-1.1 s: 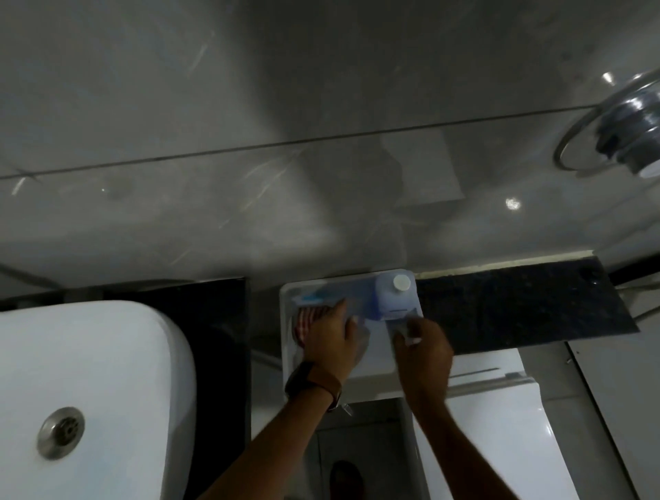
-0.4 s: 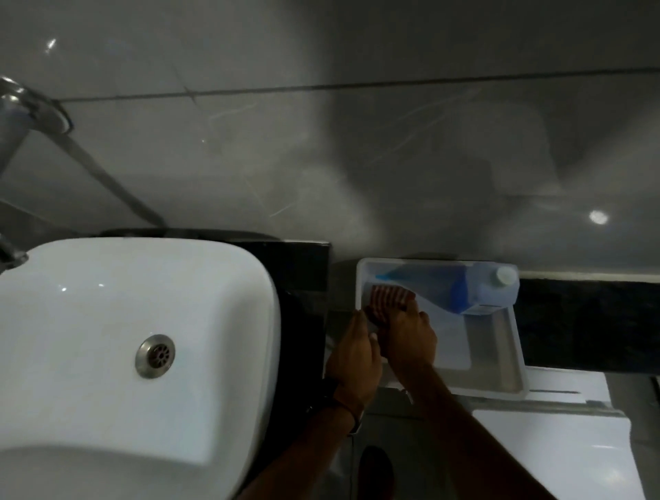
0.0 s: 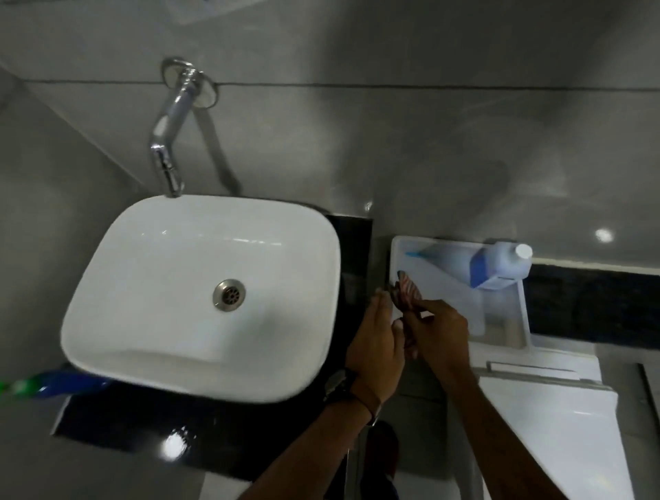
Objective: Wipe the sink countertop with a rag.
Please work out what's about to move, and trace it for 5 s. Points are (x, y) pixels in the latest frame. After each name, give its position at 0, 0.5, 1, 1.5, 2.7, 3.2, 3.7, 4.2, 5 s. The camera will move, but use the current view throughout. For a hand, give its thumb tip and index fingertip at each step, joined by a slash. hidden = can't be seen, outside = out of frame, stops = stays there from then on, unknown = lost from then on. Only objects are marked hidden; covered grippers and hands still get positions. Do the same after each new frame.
red and white striped rag: (407, 297) (292, 447) (280, 441) (159, 401) (293, 411) (125, 381) (240, 421) (261, 418) (190, 408)
left hand: (398, 319)/(384, 289) (252, 479)/(250, 432) (130, 457)/(123, 423) (114, 435)/(109, 403) (122, 431)/(119, 401) stops
right hand: (410, 311)/(413, 302) (298, 464)/(300, 447) (270, 462)/(296, 415) (156, 434)/(160, 390) (289, 418)/(311, 385) (120, 408)/(127, 371) (242, 440)/(253, 400) (259, 433)/(276, 396) (195, 430)/(196, 391)

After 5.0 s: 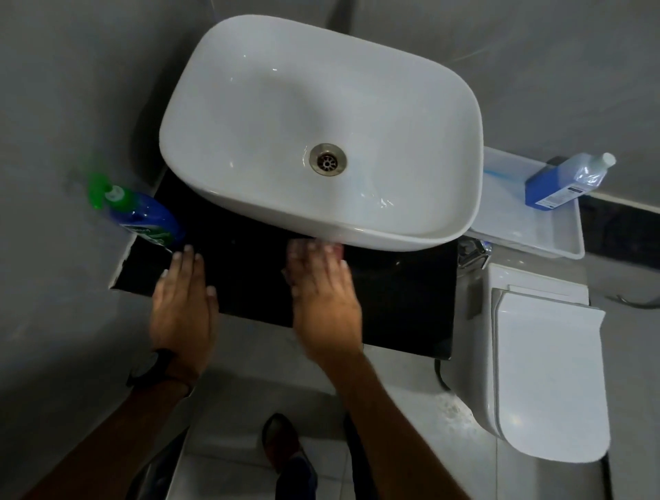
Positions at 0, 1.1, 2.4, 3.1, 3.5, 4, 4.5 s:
red and white striped rag: (313, 256) (229, 230) (230, 223) (361, 275) (439, 269) (509, 215) (493, 180)
left hand: (206, 288)/(195, 258) (210, 296)/(194, 255) (203, 293)/(194, 256) (216, 292)/(196, 266) (403, 314)/(380, 280) (494, 227)/(471, 201) (475, 186)/(454, 159)
right hand: (300, 288)/(302, 248) (212, 273)/(210, 231) (214, 265)/(217, 223) (347, 311)/(348, 269) (419, 313)/(423, 273) (488, 260)/(500, 219) (476, 204)/(492, 170)

